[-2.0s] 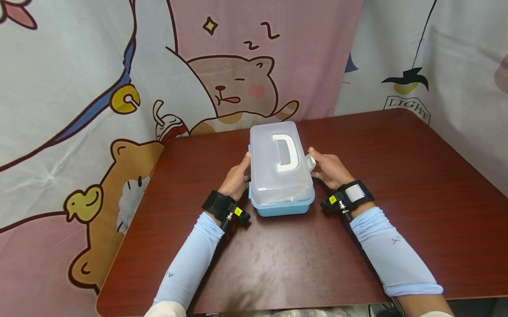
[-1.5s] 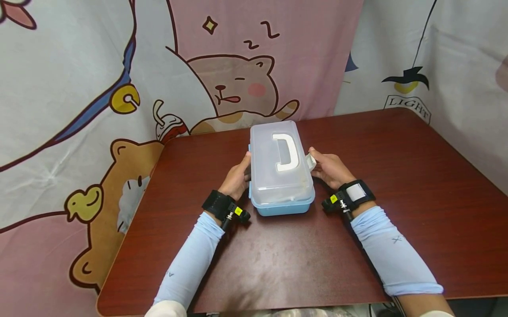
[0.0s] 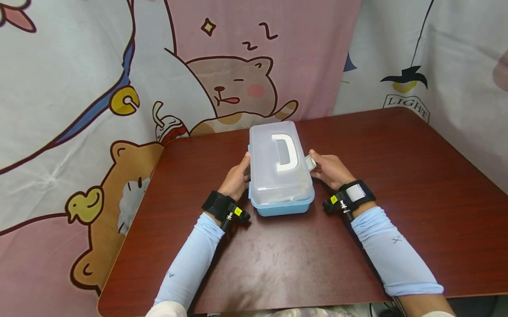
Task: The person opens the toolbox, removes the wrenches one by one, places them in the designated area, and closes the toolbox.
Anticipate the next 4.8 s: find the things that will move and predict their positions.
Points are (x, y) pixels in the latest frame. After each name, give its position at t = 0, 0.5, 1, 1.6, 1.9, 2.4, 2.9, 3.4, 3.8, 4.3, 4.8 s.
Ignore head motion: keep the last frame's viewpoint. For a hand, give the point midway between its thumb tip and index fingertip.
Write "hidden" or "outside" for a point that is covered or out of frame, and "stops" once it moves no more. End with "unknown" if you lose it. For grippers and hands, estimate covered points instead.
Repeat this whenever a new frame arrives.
left hand: (253, 156) (253, 156) (253, 156) (253, 156) (253, 156) (253, 156) (251, 154) (255, 146) (297, 172) (299, 189) (297, 186)
right hand: (307, 156) (308, 155) (310, 156) (314, 160) (313, 162) (311, 168) stops

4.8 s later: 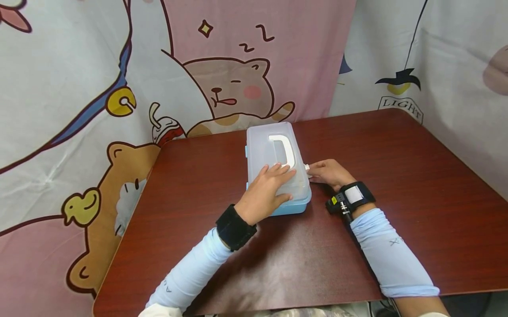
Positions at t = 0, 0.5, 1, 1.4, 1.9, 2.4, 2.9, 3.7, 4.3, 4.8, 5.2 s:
left hand: (294, 186) (294, 185) (293, 184) (295, 185) (294, 184) (291, 181) (286, 179) (272, 174) (269, 173) (266, 173) (261, 173)

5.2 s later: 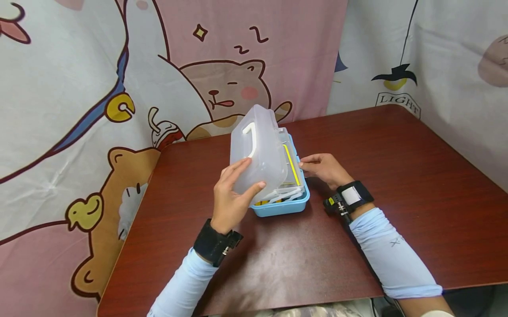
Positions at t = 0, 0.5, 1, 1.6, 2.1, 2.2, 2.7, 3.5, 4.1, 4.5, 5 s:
blue toolbox with translucent lid: (266, 162) (265, 162) (264, 161) (261, 162) (258, 163) (257, 163) (254, 163) (253, 165) (251, 167) stops
left hand: (257, 172) (249, 172) (238, 173) (227, 174) (219, 176) (217, 176) (209, 179) (203, 178) (197, 183) (195, 185) (193, 188)

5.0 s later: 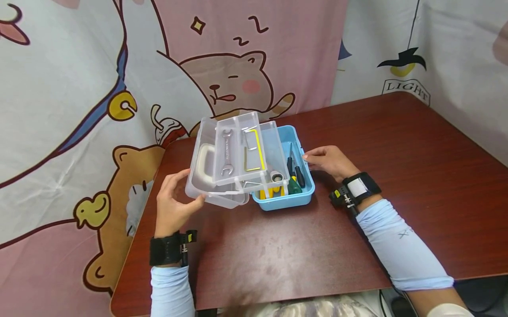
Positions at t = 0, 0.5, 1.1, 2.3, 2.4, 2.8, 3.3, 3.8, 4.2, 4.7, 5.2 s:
left hand: (194, 184) (193, 187) (193, 191) (194, 198) (194, 198) (195, 201) (197, 204) (199, 207) stops

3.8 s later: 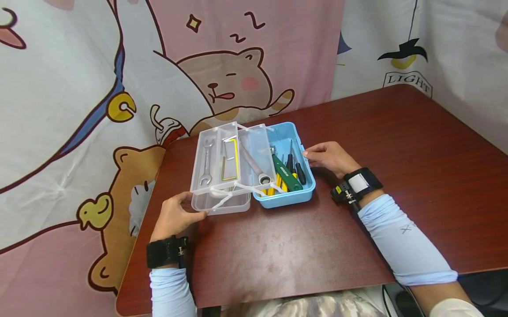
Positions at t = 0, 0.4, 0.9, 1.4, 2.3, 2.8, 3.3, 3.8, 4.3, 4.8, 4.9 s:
left hand: (198, 207) (200, 209) (201, 210) (201, 209) (190, 191) (211, 178) (242, 163) (264, 157) (276, 153) (288, 154) (290, 155)

